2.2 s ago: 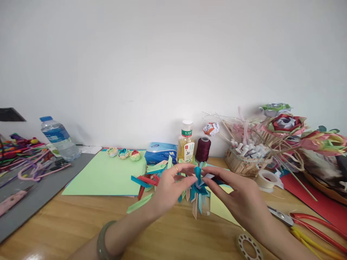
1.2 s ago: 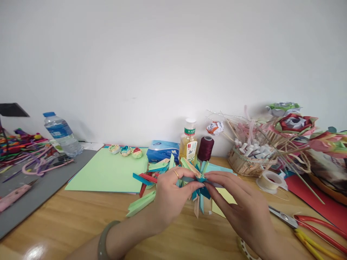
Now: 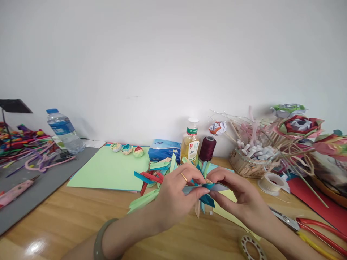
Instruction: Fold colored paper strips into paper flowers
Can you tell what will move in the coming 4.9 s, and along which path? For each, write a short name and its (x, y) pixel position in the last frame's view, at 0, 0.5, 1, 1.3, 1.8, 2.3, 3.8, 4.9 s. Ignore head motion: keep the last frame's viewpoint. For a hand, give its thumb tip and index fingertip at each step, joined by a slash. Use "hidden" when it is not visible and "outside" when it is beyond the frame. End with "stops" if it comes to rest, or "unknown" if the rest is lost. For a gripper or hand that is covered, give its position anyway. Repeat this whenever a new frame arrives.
blue folded paper flower: (206, 193) (210, 194) (208, 196) (207, 193) (209, 195) (205, 194) (205, 194) (206, 180)
left hand: (207, 188)/(206, 187) (207, 189)/(211, 188) (210, 191)/(203, 189) (206, 189)/(201, 185) (210, 196)/(204, 192) (209, 188)/(202, 184) (198, 187)/(199, 188) (202, 179)/(203, 180)
right hand: (211, 188)/(209, 188) (214, 190)/(211, 191) (210, 191)/(209, 189) (207, 187)/(210, 189) (212, 192)/(215, 201) (206, 188)/(207, 188) (213, 188)/(211, 192) (219, 179)/(214, 179)

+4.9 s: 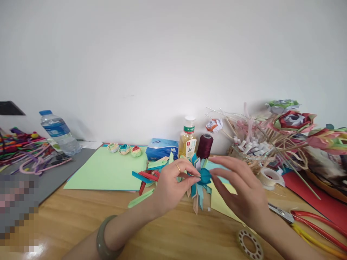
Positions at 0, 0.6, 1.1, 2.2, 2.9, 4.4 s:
blue folded paper flower: (203, 178) (204, 176) (205, 176) (203, 194) (201, 186) (202, 194)
left hand: (199, 177)/(200, 178) (196, 175)/(193, 178) (195, 175)/(194, 176) (201, 177)/(192, 176) (200, 183)/(199, 176) (201, 185)/(199, 183)
right hand: (216, 176)/(211, 176) (207, 175)/(215, 184) (210, 173)/(217, 183) (205, 176)/(201, 176) (205, 182)/(198, 175) (204, 187)/(213, 191)

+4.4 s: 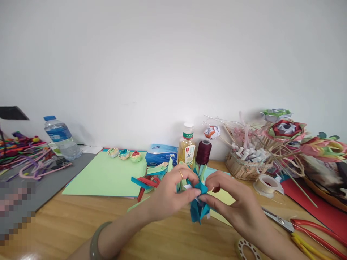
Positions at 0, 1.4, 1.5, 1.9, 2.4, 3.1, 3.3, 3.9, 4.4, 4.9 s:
blue folded paper flower: (199, 200) (199, 206) (197, 204) (196, 204) (205, 202) (199, 178) (199, 180) (202, 181) (204, 180) (199, 174)
left hand: (198, 192)/(196, 189) (198, 195)/(195, 188) (198, 193)/(194, 188) (193, 193)/(194, 188) (194, 194)/(203, 189) (190, 187)/(197, 194) (189, 188)/(197, 196) (190, 190)/(197, 197) (191, 189)/(192, 192) (186, 168)/(178, 172)
right hand: (201, 193)/(210, 197) (201, 191)/(207, 197) (202, 191)/(206, 198) (204, 192)/(204, 196) (211, 193)/(203, 195) (202, 185)/(206, 189) (205, 181)/(208, 189) (210, 178)/(213, 187) (214, 178)/(217, 188) (220, 174)/(218, 169)

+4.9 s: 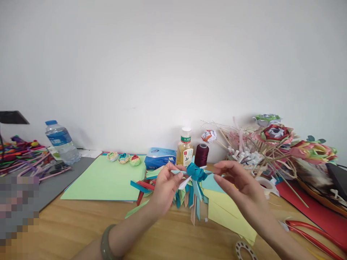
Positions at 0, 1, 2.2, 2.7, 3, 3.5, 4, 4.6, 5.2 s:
blue folded paper flower: (196, 176) (199, 187) (197, 185) (199, 186) (199, 186) (199, 187) (201, 195) (204, 191) (194, 188)
left hand: (184, 171)/(177, 174) (191, 183)/(199, 177) (195, 186)/(196, 178) (194, 187)/(201, 184) (196, 188)/(198, 184) (196, 191)/(189, 192) (200, 206)/(200, 199) (196, 198)/(203, 206) (192, 175)/(193, 175)
right hand: (215, 175)/(214, 171) (204, 190)/(201, 179) (204, 187)/(198, 181) (205, 186)/(204, 186) (207, 188)/(204, 187) (208, 187)/(206, 187) (207, 198)/(204, 194) (213, 185)/(210, 168) (204, 185)/(199, 181)

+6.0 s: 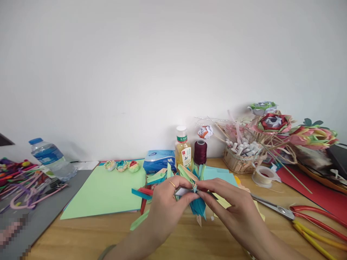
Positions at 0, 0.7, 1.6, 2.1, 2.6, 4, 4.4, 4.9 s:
blue folded paper flower: (197, 199) (197, 196) (199, 197) (201, 208) (200, 207) stops
left hand: (195, 192)/(192, 191) (195, 193)/(194, 199) (193, 198)/(196, 210) (201, 205)/(195, 195) (202, 199)/(194, 194) (197, 199)/(191, 194) (196, 201)/(192, 194) (192, 200)/(189, 199)
right hand: (201, 190)/(194, 187) (205, 198)/(200, 195) (211, 202)/(207, 208) (204, 194)/(211, 202) (198, 193)/(204, 189) (194, 202)/(201, 198) (194, 200)/(200, 197) (202, 197)/(204, 204)

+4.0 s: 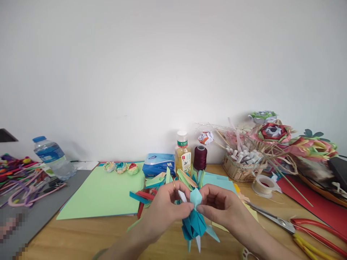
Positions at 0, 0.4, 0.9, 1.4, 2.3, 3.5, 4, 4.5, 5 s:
blue folded paper flower: (195, 216) (195, 218) (195, 216) (201, 214) (199, 197) (194, 196) (195, 187) (204, 199) (203, 205)
left hand: (195, 206)/(189, 201) (194, 208)/(190, 201) (189, 207)/(187, 206) (194, 209)/(192, 208) (188, 198)/(199, 208) (179, 185)/(180, 190) (175, 175)/(176, 180) (192, 186)/(190, 189) (202, 196)/(196, 194)
right hand: (191, 209)/(198, 205) (192, 207)/(197, 204) (200, 205)/(201, 211) (212, 202)/(206, 208) (206, 196)/(209, 206) (197, 200)/(203, 218) (202, 195)/(206, 212) (205, 184)/(200, 179) (201, 189)/(197, 188)

